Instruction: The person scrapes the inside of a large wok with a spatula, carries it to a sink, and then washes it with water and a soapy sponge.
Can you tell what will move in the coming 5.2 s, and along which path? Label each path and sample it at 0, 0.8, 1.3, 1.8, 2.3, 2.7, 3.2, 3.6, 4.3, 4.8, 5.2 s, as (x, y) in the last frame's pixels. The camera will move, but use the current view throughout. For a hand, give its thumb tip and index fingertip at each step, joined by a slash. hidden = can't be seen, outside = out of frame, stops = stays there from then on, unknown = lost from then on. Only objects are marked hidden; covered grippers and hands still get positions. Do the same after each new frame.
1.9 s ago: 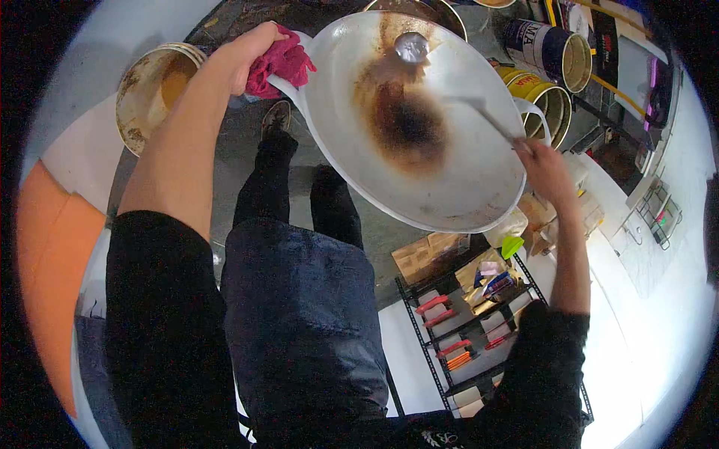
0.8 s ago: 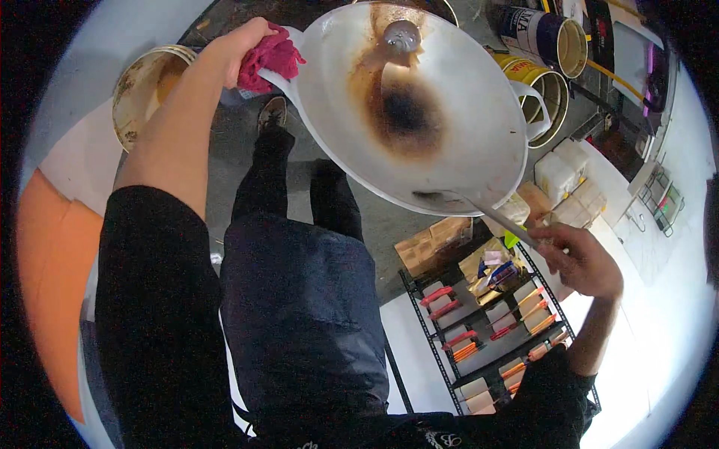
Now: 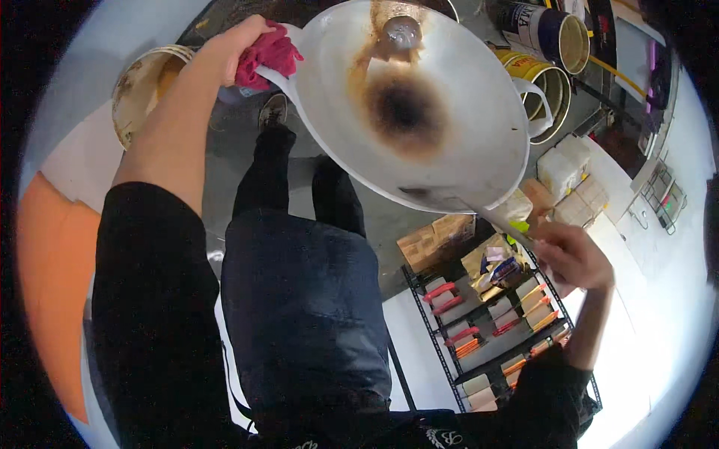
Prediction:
large metal wok: (410, 106) (416, 110) (417, 110) (409, 107) (409, 109) (411, 108) (416, 101) (417, 93) stops
gray slotted spatula: (494, 219) (495, 222) (402, 69) (400, 166) (378, 106) (349, 61) (401, 101) (406, 51) (435, 106) (443, 47) (457, 43)
red cloth: (267, 55) (278, 55) (279, 55) (270, 58) (272, 61) (277, 61) (278, 48) (278, 18) stops
left hand: (275, 28)/(290, 44) (290, 29)/(305, 47) (300, 30)/(316, 50) (285, 31)/(302, 47) (287, 35)/(304, 50) (284, 37)/(299, 51) (285, 17)/(299, 32) outside/(303, 8) outside/(295, 10) outside/(299, 11) outside/(302, 13)
right hand: (533, 240)/(525, 239) (533, 243)/(527, 233) (413, 92)/(422, 108) (434, 192)/(431, 192) (390, 119)/(391, 131) (336, 75)/(341, 85) (421, 120)/(426, 127) (387, 73)/(406, 69) (441, 127)/(447, 121) (445, 64)/(454, 58) (461, 60)/(470, 55)

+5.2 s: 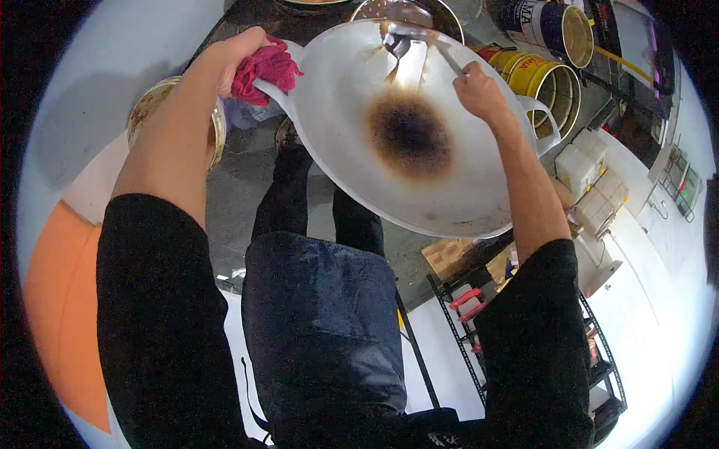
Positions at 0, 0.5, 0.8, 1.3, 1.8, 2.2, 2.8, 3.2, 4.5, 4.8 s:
gray slotted spatula: (452, 63) (471, 141) (439, 96) (451, 44) (421, 123) (416, 64) (436, 110) (431, 55) (414, 119) (403, 74)
right hand: (457, 81)/(466, 73) (482, 148)/(483, 150) (444, 108)/(449, 108) (447, 55)/(453, 57) (434, 137)/(438, 132) (422, 81)/(430, 79) (447, 119)/(452, 117) (434, 66)/(443, 62) (433, 142)/(433, 138) (404, 90)/(405, 88)

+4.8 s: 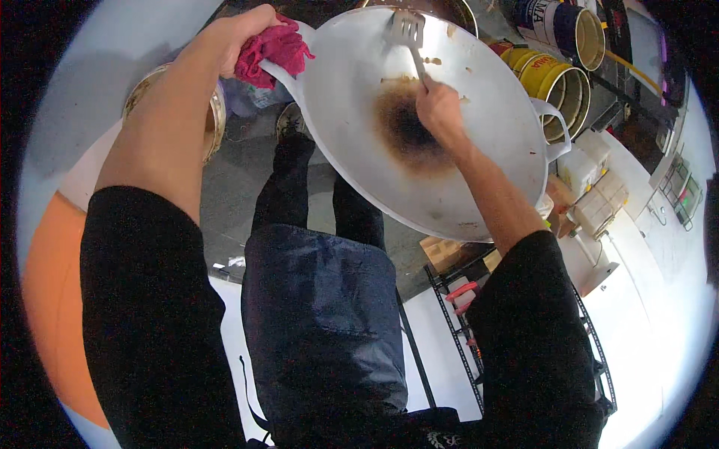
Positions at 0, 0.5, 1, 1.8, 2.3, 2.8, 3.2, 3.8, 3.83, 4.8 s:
gray slotted spatula: (420, 67) (440, 39) (444, 60) (437, 74) (448, 34) (439, 41) (468, 64) (442, 44) (436, 43) (427, 35)
left hand: (294, 24)/(304, 40) (293, 21)/(309, 38) (296, 23)/(306, 42) (294, 34)/(310, 48) (282, 45)/(299, 59) (291, 31)/(303, 50) (290, 34)/(304, 52) (295, 35)/(307, 53) stops
right hand: (421, 84)/(421, 81) (447, 42)/(437, 46) (454, 70)/(445, 71) (444, 98)/(445, 95) (454, 45)/(453, 46) (449, 51)/(441, 48) (468, 75)/(463, 75) (441, 52)/(433, 53) (433, 51)/(425, 52) (404, 65)/(417, 60)

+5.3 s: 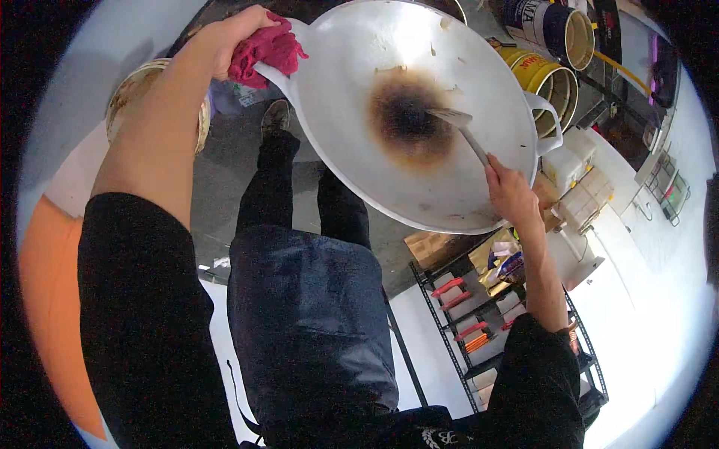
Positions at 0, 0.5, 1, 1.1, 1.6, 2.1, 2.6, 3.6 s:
gray slotted spatula: (473, 144) (476, 97) (474, 70) (470, 63) (484, 57) (485, 79) (447, 137) (423, 57)
right hand: (484, 163)/(486, 148) (485, 115)/(486, 103) (485, 99)/(488, 89) (487, 91)/(490, 81) (507, 83)/(506, 71) (503, 101)/(502, 90) (469, 156)/(465, 142) (415, 82)/(422, 72)

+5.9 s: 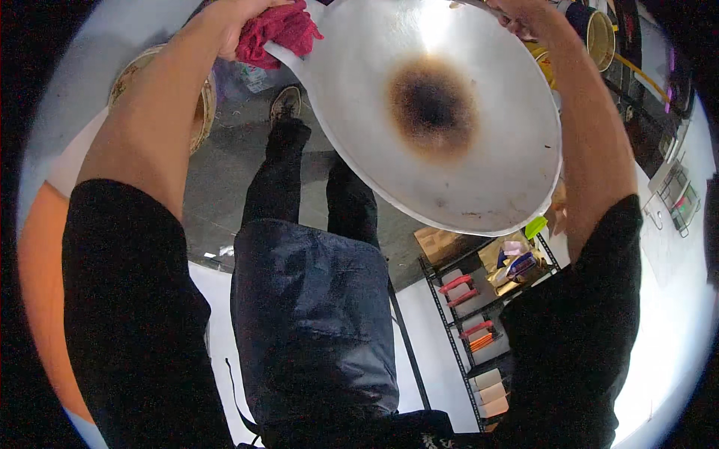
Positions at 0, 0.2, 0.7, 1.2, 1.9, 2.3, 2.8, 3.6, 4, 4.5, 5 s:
large metal wok: (434, 109) (435, 108) (436, 105) (430, 106) (452, 103) (449, 83) (478, 85) (208, 342) (117, 368) hidden hidden
gray slotted spatula: (485, 7) (512, 6) (487, 73) (521, 97) (563, 134) (611, 110) (635, 112) (127, 268) hidden hidden hidden
red cloth: (277, 33) (276, 33) (278, 31) (266, 33) (280, 52) (261, 56) (253, 85) (192, 354) (141, 382) (69, 350) hidden
left hand: (297, 9)/(312, 28) outside/(310, 18) (298, 6)/(313, 25) outside/(301, 23) (290, 23)/(307, 40) (268, 23)/(286, 35) (248, 49)/(255, 51) (179, 359)/(175, 349) (137, 387)/(134, 378) (66, 356)/(64, 349) unknown
right hand: (499, 19)/(508, 17) (527, 4)/(535, 9) (499, 95)/(496, 91) (502, 21)/(496, 24) (560, 185)/(563, 185) (583, 124)/(585, 132) (602, 127)/(605, 127) (265, 297)/(239, 283) (64, 326)/(48, 320) unknown

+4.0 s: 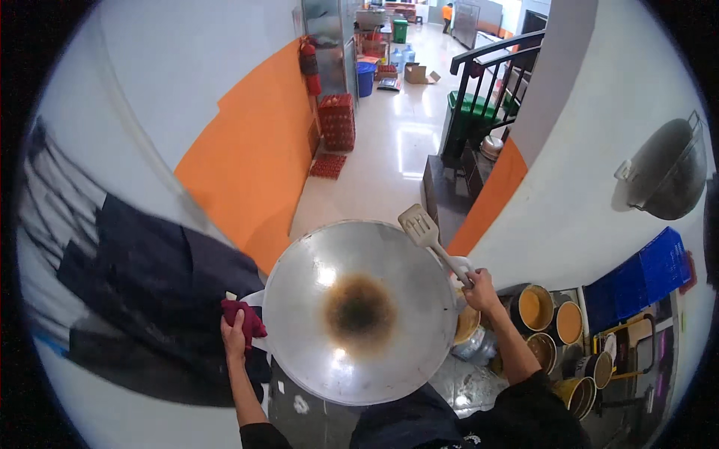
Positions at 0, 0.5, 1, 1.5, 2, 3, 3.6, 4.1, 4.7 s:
large metal wok: (359, 312) (337, 178) (349, 106) (377, 71) (406, 58) (480, 54) (516, 61) (529, 71) (532, 81)
gray slotted spatula: (439, 249) (381, 134) (386, 87) (410, 63) (435, 57) (502, 61) (532, 71) (543, 82) (545, 94)
red cloth: (243, 320) (241, 205) (280, 116) (326, 67) (367, 49) (458, 41) (502, 48) (517, 60) (524, 72)
left hand: (241, 312)/(238, 308) (237, 194)/(238, 194) (280, 109)/(282, 110) (324, 61)/(325, 63) (367, 44)/(368, 45) (460, 38)/(460, 40) (504, 46)/(504, 48) (519, 59)/(518, 60) (525, 72)/(525, 72)
right hand: (465, 291)/(462, 277) (410, 156)/(404, 147) (404, 97)/(402, 92) (419, 75)/(418, 69) (440, 65)/(440, 62) (499, 65)/(504, 64) (529, 73)/(533, 74) (540, 83)/(544, 84) (540, 93)/(544, 94)

